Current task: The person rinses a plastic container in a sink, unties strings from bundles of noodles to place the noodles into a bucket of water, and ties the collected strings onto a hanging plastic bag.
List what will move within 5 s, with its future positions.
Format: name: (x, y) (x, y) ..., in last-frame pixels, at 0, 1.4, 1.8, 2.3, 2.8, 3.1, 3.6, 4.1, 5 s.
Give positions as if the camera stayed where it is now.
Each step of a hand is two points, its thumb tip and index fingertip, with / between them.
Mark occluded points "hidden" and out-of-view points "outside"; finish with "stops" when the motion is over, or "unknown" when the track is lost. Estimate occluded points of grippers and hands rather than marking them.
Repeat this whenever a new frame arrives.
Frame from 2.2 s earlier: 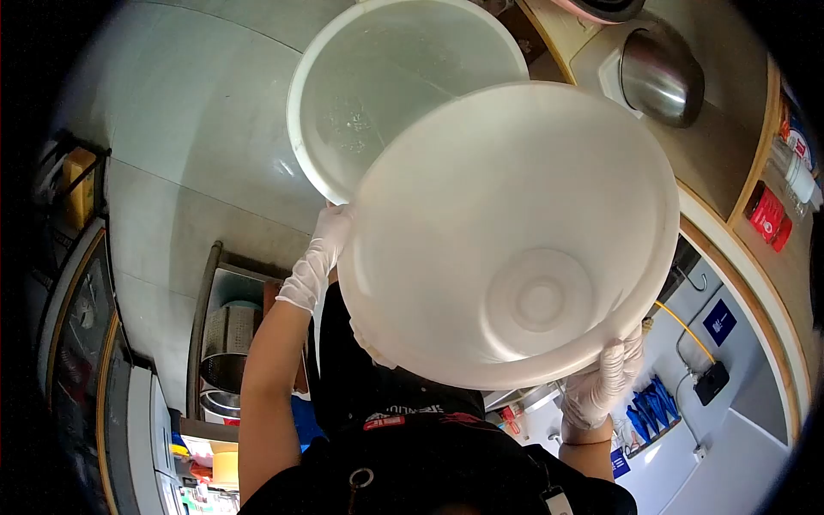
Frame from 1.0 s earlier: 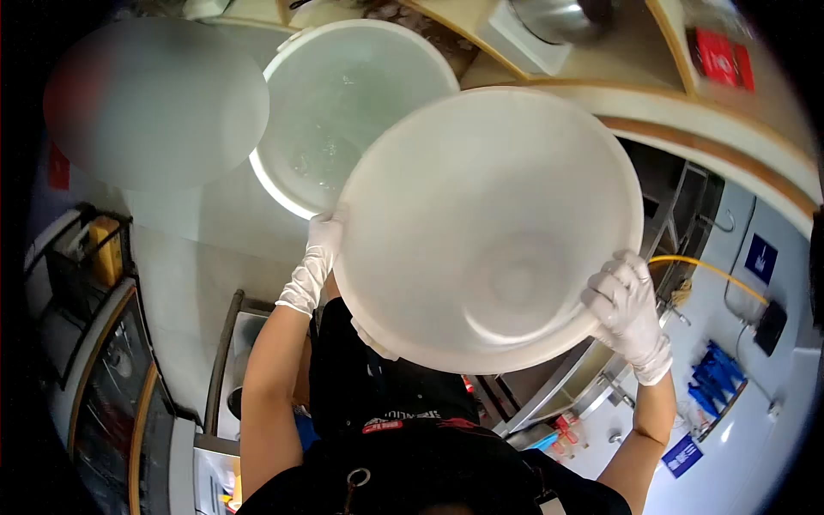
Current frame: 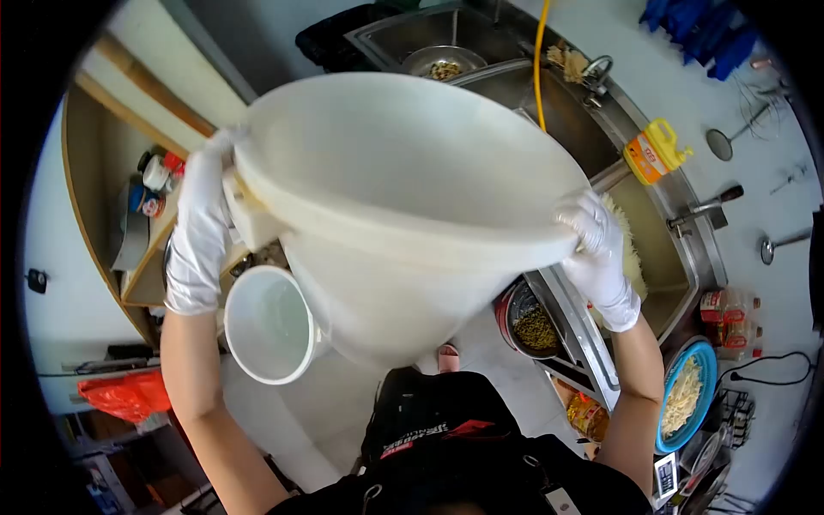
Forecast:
large white plastic bucket: (399, 212) outside outside outside outside (579, 17) (595, 30) (600, 33) (574, 37)
metal faucet handle: (592, 98) (592, 98) (592, 98) (592, 98) (592, 98) (592, 98) (608, 101) (601, 104) (611, 96)
left hand: (240, 130)/(260, 129) outside outside outside outside outside outside outside outside
right hand: (554, 241)/(558, 219) (452, 32)/(451, 33) (447, 39)/(446, 41) (454, 37)/(456, 36) (562, 87)/(572, 82) (599, 110)/(605, 105) (611, 102)/(616, 100) (594, 120)/(593, 116) (600, 112)/(588, 114)

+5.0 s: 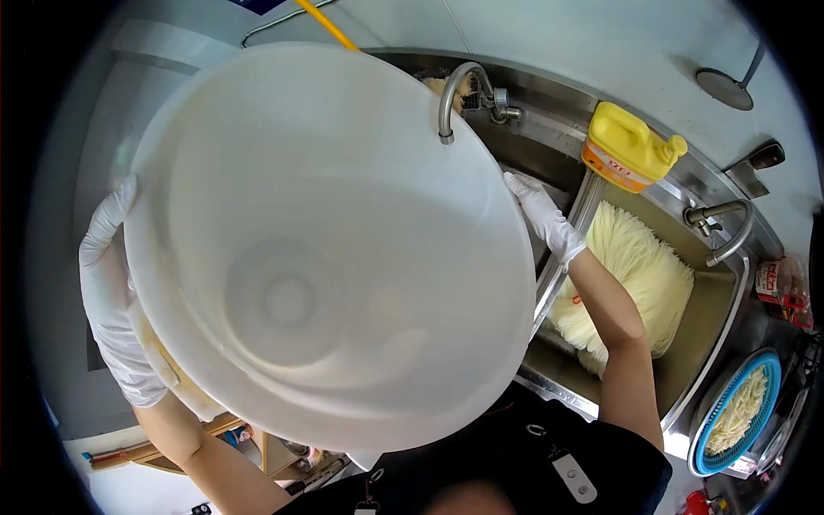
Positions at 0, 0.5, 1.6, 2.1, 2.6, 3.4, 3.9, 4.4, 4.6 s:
large white plastic bucket: (328, 248) (335, 248) (348, 239) (332, 226) (332, 218) (262, 333) (271, 381) (314, 347) (309, 348)
left hand: (130, 174)/(155, 164) (142, 163)/(159, 159) (141, 158)/(170, 149) (133, 152)/(161, 145) (135, 145)/(165, 140) (171, 369)/(170, 348) (241, 445)/(225, 431) (233, 435)/(235, 433) (231, 434)/(232, 431)
right hand: (505, 174)/(495, 178) (504, 178)/(495, 187) (515, 136)/(529, 121) (524, 129)/(518, 108) (519, 125)/(520, 114) (389, 265)/(393, 254) (294, 339)/(291, 325) (353, 313)/(358, 303) (327, 359)/(331, 349)

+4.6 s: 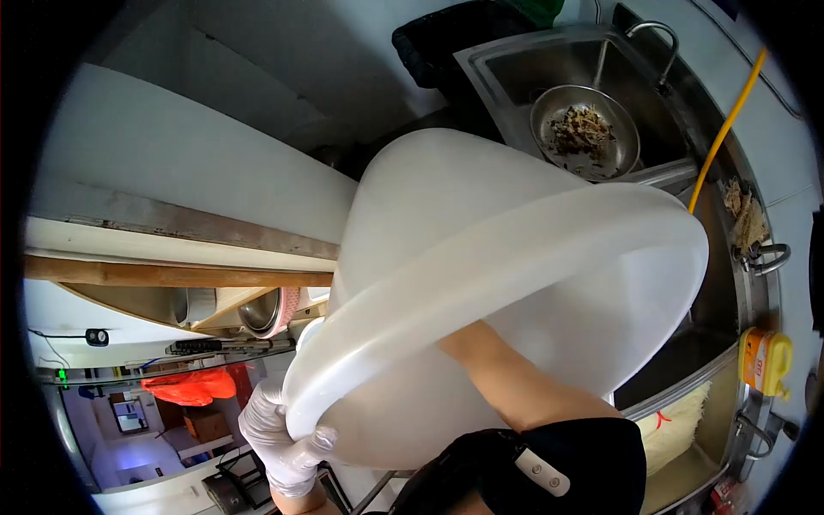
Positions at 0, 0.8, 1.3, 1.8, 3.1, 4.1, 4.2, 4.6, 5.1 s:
large white plastic bucket: (487, 290) (474, 284) (477, 329) (476, 325) (469, 324) (447, 276) (438, 284) (443, 263) (466, 283)
left hand: (332, 431)/(300, 391) (337, 421)/(304, 392) (316, 382)/(299, 356) (323, 384)/(305, 362) (300, 357)/(292, 340) (302, 372)/(297, 331) (301, 374)/(296, 341) (295, 356)/(288, 320) (293, 357)/(283, 328)
right hand: (424, 285)/(432, 276) (466, 255)/(477, 245) (310, 350)/(311, 323) (373, 352)/(378, 323) (299, 290)/(308, 256) unknown

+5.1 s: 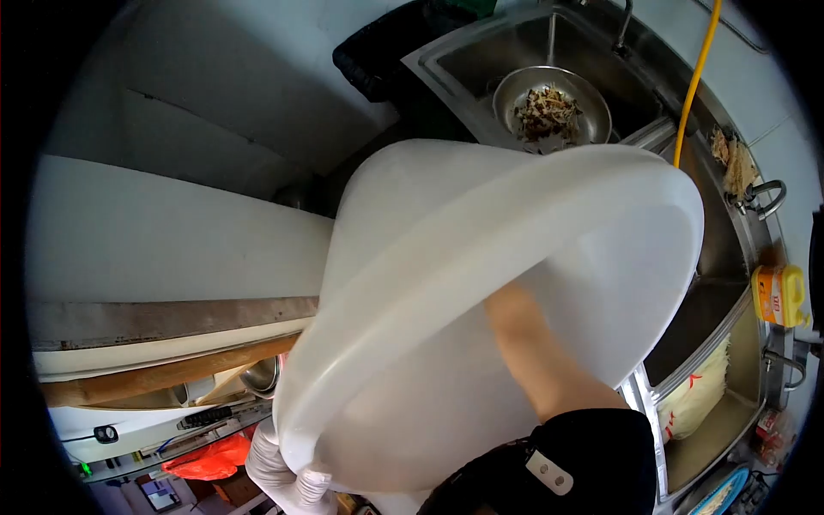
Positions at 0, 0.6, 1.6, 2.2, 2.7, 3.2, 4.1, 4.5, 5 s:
large white plastic bucket: (476, 306) (473, 305) (469, 296) (468, 289) (469, 328) (471, 340) (469, 306) (475, 351) (475, 310)
left hand: (317, 466)/(292, 424) (312, 461)/(299, 429) (293, 434)/(278, 385) (300, 440)/(286, 407) (281, 398)/(282, 379) (290, 408)/(295, 395) (293, 400)/(289, 385) (302, 403)/(301, 397) (300, 403)/(297, 395)
right hand: (445, 252)/(459, 232) (445, 249)/(460, 229) (291, 305)/(310, 270) (451, 241)/(456, 231) (348, 409)/(348, 392) (534, 382)/(534, 353) (357, 312)/(363, 285) (459, 264)/(471, 234) (460, 286)/(461, 260)

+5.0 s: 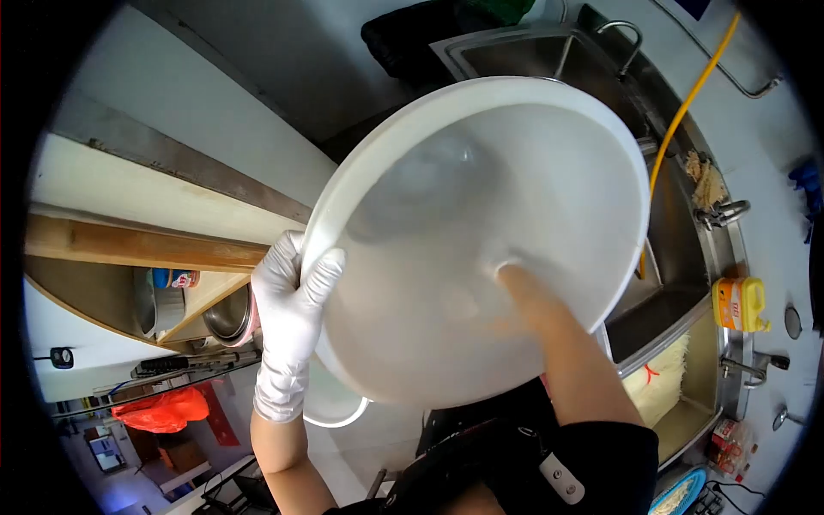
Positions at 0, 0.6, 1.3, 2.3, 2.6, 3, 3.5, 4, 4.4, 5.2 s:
large white plastic bucket: (474, 242) (468, 234) (465, 236) (468, 237) (463, 237) (462, 224) (460, 227) (455, 217) (462, 225) (502, 239)
left hand: (339, 251)/(329, 253) (346, 253)/(323, 246) (345, 256)/(318, 253) (343, 240)/(327, 239) (340, 238)/(317, 234) (334, 242)/(314, 232) (334, 223)/(315, 224) (329, 208)/(313, 212) (319, 191)/(320, 199) (323, 174)/(328, 176)
right hand: (450, 240)/(453, 219) (366, 206)/(374, 184) (433, 203)/(432, 183) (511, 233)/(511, 210) (468, 189)/(482, 176) (388, 161)/(405, 148) (404, 267)/(410, 250) (414, 222)/(425, 210) (316, 298)/(333, 256) (598, 298)/(595, 288)

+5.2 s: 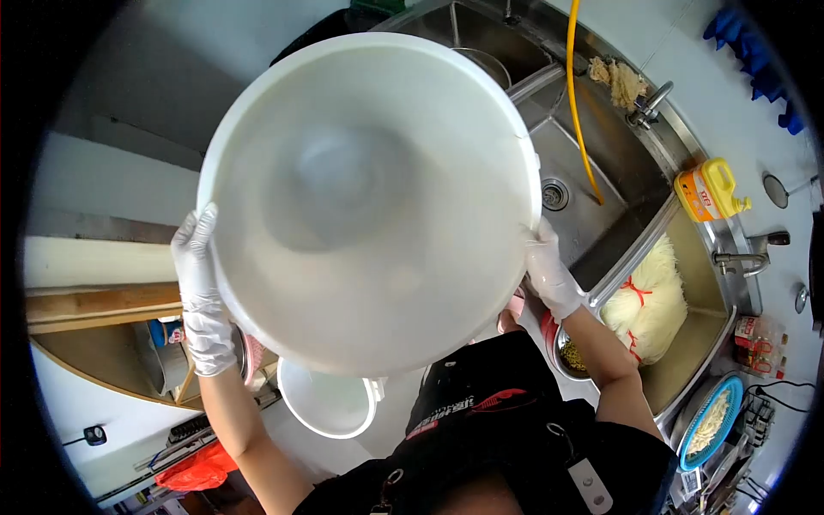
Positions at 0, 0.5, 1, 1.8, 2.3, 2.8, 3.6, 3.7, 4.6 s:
large white plastic bucket: (369, 203) (467, 96) (581, 137) (584, 126) (691, 122) (679, 103) (711, 119) (709, 121) (689, 106)
metal faucet handle: (641, 122) (641, 122) (641, 122) (641, 122) (641, 122) (654, 119) (699, 130) stops
left hand: (213, 207)/(222, 207) outside (709, 98)/(685, 88) (693, 97)/(682, 97) (705, 33)/(688, 32) unknown
right hand: (519, 228)/(515, 220) (577, 152)/(568, 147) (562, 189)/(570, 177) (562, 200)/(559, 207) (612, 175)/(606, 178) (651, 120)/(653, 116) (699, 209)/(669, 201) (689, 208)/(665, 200) (670, 180)/(651, 169)

